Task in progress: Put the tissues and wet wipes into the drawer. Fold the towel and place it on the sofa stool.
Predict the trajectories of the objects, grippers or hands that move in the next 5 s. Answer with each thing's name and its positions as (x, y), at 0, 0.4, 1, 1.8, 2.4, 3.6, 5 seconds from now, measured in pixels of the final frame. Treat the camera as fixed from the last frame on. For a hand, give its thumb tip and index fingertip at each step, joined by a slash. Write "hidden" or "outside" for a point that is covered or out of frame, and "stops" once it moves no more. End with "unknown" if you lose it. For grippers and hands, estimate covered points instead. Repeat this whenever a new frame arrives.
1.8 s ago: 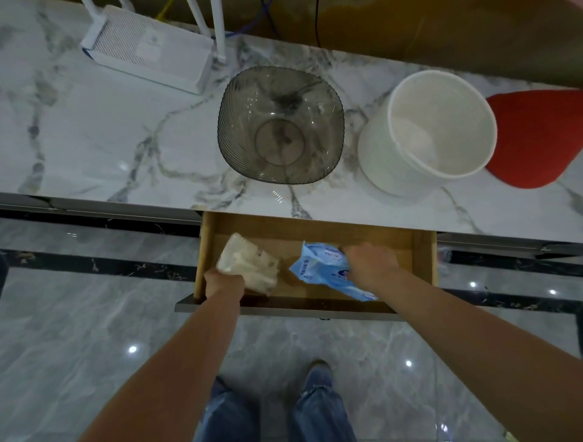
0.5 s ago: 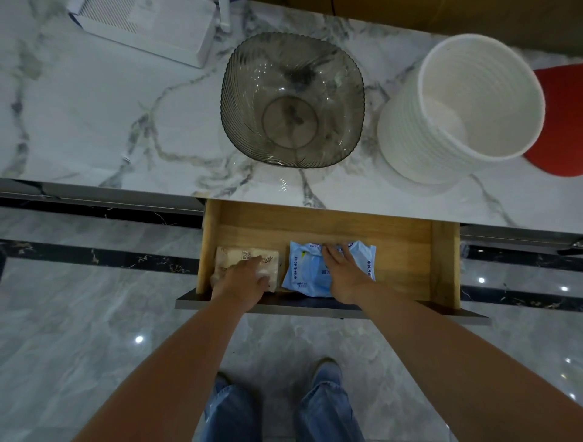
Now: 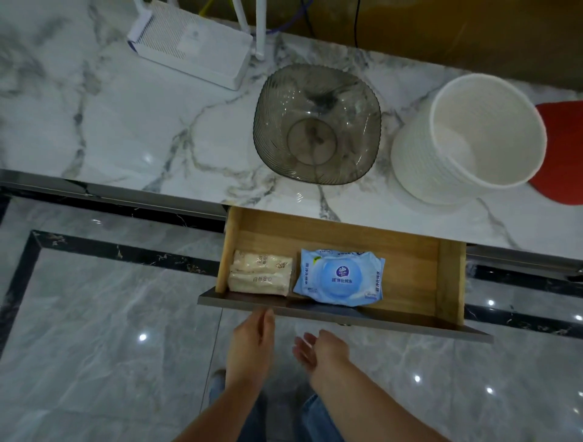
wooden drawer with gray front: (344, 272) (343, 260) (340, 226) (302, 249) hidden hidden hidden
left hand: (270, 311)/(277, 326) (242, 296)/(246, 285) (250, 229)/(233, 218) (208, 275)/(219, 269) unknown
right hand: (319, 333)/(313, 328) (322, 299)/(318, 291) (340, 247)/(340, 224) (350, 252)/(328, 220) unknown

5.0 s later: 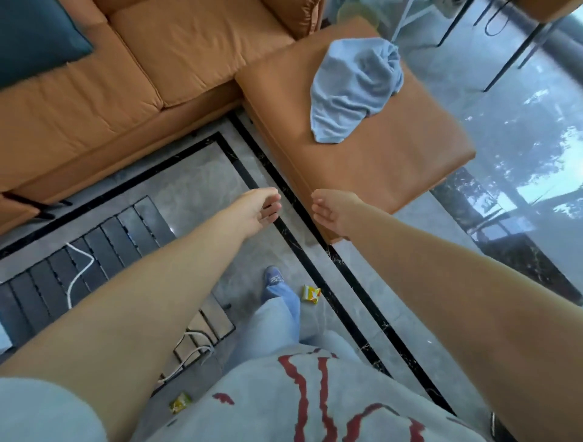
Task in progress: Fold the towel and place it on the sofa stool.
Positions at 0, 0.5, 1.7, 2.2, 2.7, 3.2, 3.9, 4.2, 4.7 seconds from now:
light blue towel: (353, 84) (353, 84) (353, 84) (351, 77) (335, 56) (314, 45) (234, 46) (206, 30) outside
left hand: (276, 191)/(276, 193) (274, 102)/(274, 103) (292, 95)/(297, 94) (289, 110)/(299, 106) (285, 55)/(282, 55) outside/(233, 5) outside outside outside
right hand: (311, 197)/(314, 195) (296, 115)/(288, 108) (305, 128)/(304, 125) (304, 109)/(300, 109) (284, 28)/(274, 23) outside outside outside outside

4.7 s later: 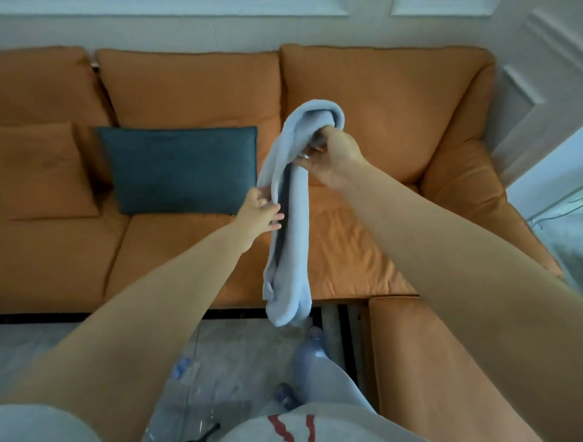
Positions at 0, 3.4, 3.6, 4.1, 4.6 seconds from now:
light blue towel: (290, 219) (209, 198) (208, 201) (202, 180) (194, 168)
left hand: (277, 205)/(273, 196) (210, 181)/(207, 180) (210, 178)/(213, 178) (201, 147)/(207, 140) (176, 132)/(185, 114)
right hand: (311, 140)/(303, 132) (218, 182)/(208, 181) (223, 194)/(212, 193) (226, 167)/(219, 164) (232, 146)/(225, 147)

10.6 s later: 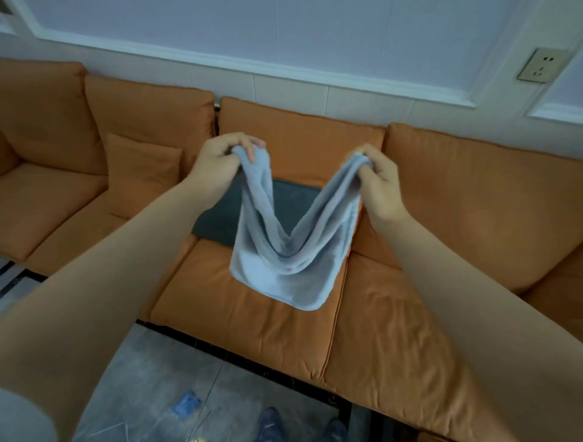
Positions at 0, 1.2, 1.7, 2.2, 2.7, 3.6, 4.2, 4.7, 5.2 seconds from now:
light blue towel: (291, 255) (289, 250) (304, 238) (306, 262) (317, 244) (360, 204) (396, 265) (427, 280) (472, 210)
left hand: (236, 166)/(251, 160) (285, 208)/(287, 190) (254, 235)/(258, 238) (244, 227)/(255, 227) (255, 199)/(270, 197) (303, 133)/(320, 131) (357, 181)/(368, 188) (384, 208)/(391, 207) (408, 163)/(424, 165)
right hand: (358, 169)/(348, 172) (301, 192)/(301, 182) unknown

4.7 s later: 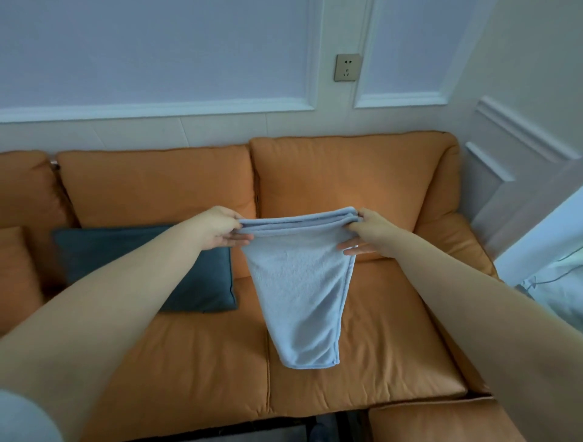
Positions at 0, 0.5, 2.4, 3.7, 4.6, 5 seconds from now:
light blue towel: (301, 283) (312, 208) (302, 328) (302, 318) (317, 323) (319, 326)
left hand: (240, 230)/(249, 227) (243, 183)/(258, 181) (277, 308)/(282, 306) (283, 321)/(273, 320) (300, 337)/(297, 333) (296, 308)/(280, 311)
right hand: (349, 227)/(344, 222) (365, 186)/(367, 185) (321, 306)/(320, 309) (318, 317)/(329, 308) (353, 325)/(371, 329) unknown

